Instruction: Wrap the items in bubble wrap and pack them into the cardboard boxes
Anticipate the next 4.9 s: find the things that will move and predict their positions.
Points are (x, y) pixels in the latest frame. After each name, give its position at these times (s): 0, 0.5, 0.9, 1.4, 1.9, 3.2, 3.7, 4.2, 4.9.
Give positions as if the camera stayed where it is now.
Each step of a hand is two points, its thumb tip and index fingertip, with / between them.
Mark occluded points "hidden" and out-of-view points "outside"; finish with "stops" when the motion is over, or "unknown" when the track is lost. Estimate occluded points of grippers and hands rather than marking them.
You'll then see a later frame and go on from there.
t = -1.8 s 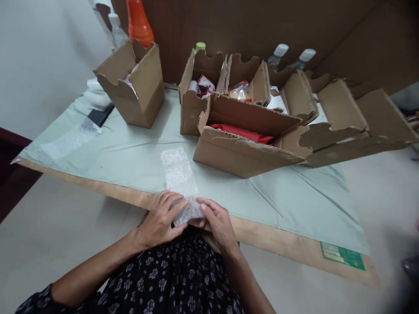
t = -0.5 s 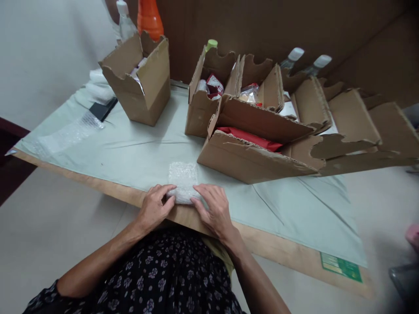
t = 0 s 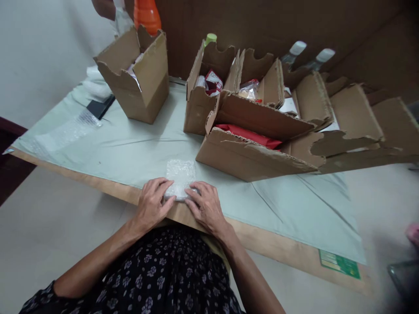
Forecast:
small bubble wrap strip: (180, 181) (182, 184) (181, 181) (209, 197) (333, 141) (213, 156) hidden hidden (132, 149)
cardboard box of red snack packets: (254, 144) (254, 144) (254, 144) (254, 144) (259, 152) (255, 168) hidden (336, 123) (143, 128)
left hand: (172, 193)/(175, 182) (174, 187)/(178, 181) (167, 188)/(164, 176) (197, 193)/(197, 176) (219, 154)/(230, 153) (213, 190)/(204, 161) (357, 139)/(403, 9) (221, 167)/(212, 118) (153, 180)/(128, 159)
right hand: (187, 198)/(185, 190) (191, 197)/(186, 188) (193, 186)/(187, 184) (223, 205)/(217, 203) (338, 141)/(318, 139) (268, 201)/(274, 190) unknown

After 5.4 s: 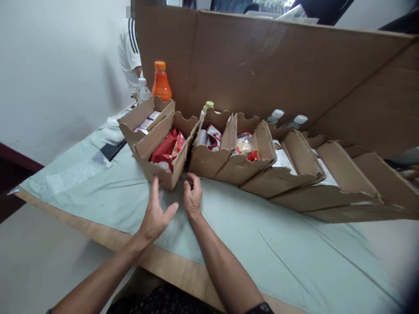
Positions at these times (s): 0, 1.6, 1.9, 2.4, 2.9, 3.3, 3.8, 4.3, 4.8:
cardboard box of red snack packets: (168, 152) (179, 138) stops
cardboard box of white and purple packs: (144, 122) (144, 122) (162, 194) (262, 203) (267, 202) (264, 203) (258, 207) (258, 207) (250, 197)
bubble wrap sheet: (75, 175) (75, 175) (75, 175) (75, 175) (83, 170) (85, 168) (223, 266) (219, 261) (222, 255)
left hand: (176, 201)/(157, 175) (140, 252)/(120, 255) (108, 181)/(130, 175) (203, 206)/(202, 187) (81, 184)/(78, 178) (75, 180)/(72, 183) (202, 284)/(200, 294) (212, 278)/(226, 263) (213, 211)/(207, 187)
right hand: (185, 181)/(185, 174) (217, 213)/(212, 207) (196, 243)/(198, 215) (341, 255)/(304, 234) (273, 233)/(277, 230) (281, 241)/(283, 232) (254, 288)/(233, 247) (306, 290)/(297, 274) (264, 222)/(264, 208)

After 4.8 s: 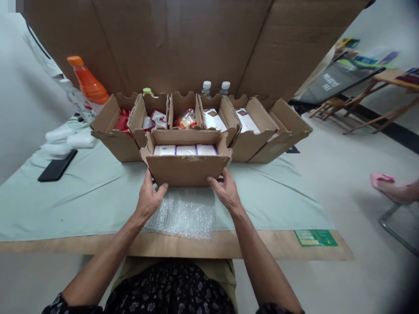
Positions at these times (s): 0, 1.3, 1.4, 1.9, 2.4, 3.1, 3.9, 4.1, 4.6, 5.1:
bubble wrap sheet: (182, 214) (179, 218) (180, 210) (178, 213) (180, 212) (174, 210) (195, 138) (188, 142) (187, 148) (191, 144)
left hand: (167, 183)/(159, 165) (154, 204)/(157, 204) (151, 201)/(154, 202) (149, 224)/(156, 214) (167, 226)/(172, 208) (149, 208)/(148, 203) (143, 139)/(145, 138) (154, 140)/(155, 141) (161, 134)/(162, 132) (165, 140)/(165, 144)
right hand: (209, 176)/(210, 166) (207, 209)/(206, 211) (213, 209)/(211, 211) (219, 224)/(211, 219) (204, 219)/(201, 204) (200, 203)/(202, 198) (235, 137)/(236, 128) (218, 131)/(213, 132) (215, 142)/(216, 143) (219, 136)/(213, 141)

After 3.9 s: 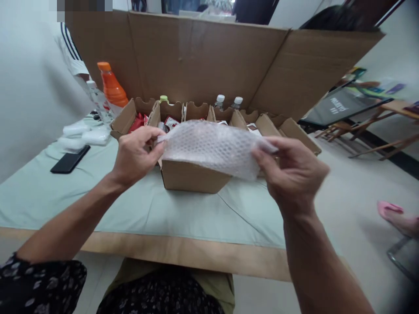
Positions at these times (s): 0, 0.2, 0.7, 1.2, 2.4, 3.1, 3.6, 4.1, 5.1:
cardboard box of white and purple packs: (195, 173) (195, 173) (195, 173) (195, 173) (255, 198) (155, 180) (61, 192) (83, 168) (114, 134)
bubble wrap sheet: (213, 148) (201, 150) (198, 156) (205, 153) (251, 196) (148, 179) (51, 187) (77, 158) (109, 120)
left hand: (162, 144)/(164, 143) (168, 145)/(169, 146) (176, 140)/(176, 138) (181, 147)/(179, 150) (198, 214)/(173, 163) (133, 212)/(108, 192) (72, 229)/(8, 227) unknown
right hand: (251, 152)/(254, 143) (230, 143)/(226, 144) (226, 153)/(227, 154) (232, 148)/(225, 152) (264, 219)/(273, 200) (182, 193)/(191, 172) (123, 180)/(125, 163) (135, 190)/(131, 186) (160, 249)/(159, 233)

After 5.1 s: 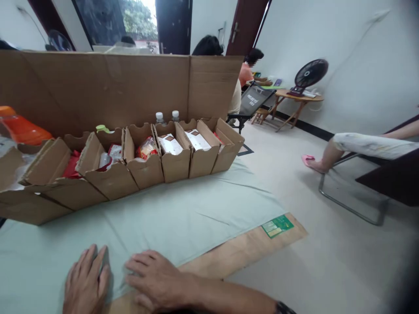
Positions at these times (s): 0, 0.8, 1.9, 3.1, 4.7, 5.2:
left hand: (103, 267)/(105, 249) (160, 235)/(161, 220) (159, 235)/(162, 220) (157, 238)/(160, 222) (164, 223)/(162, 205) (155, 213)/(153, 204)
right hand: (131, 302)/(126, 281) (238, 152)/(233, 143) unknown

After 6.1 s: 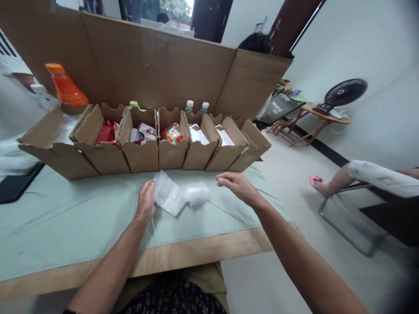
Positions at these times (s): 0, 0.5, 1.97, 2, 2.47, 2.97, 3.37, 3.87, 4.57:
folded bubble wrap piece: (168, 193) (166, 191) (150, 204) (150, 204) (146, 207) (148, 212) (146, 211) (158, 213) (160, 213)
long bubble wrap strip: (196, 193) (196, 193) (216, 185) (215, 188) (214, 209) (238, 222) (164, 223) (166, 214) (178, 214)
left hand: (155, 180)/(155, 181) (160, 188)/(153, 177) (176, 216)/(177, 203) (177, 216)/(177, 203) (181, 214)/(168, 199) (158, 206)/(156, 200) (122, 201)/(107, 188) (135, 211)/(132, 199) (164, 212)/(168, 205)
right hand: (219, 178)/(217, 180) (242, 135)/(233, 134) (222, 190)/(222, 200) (222, 191)/(223, 201) (229, 222)/(219, 229) unknown

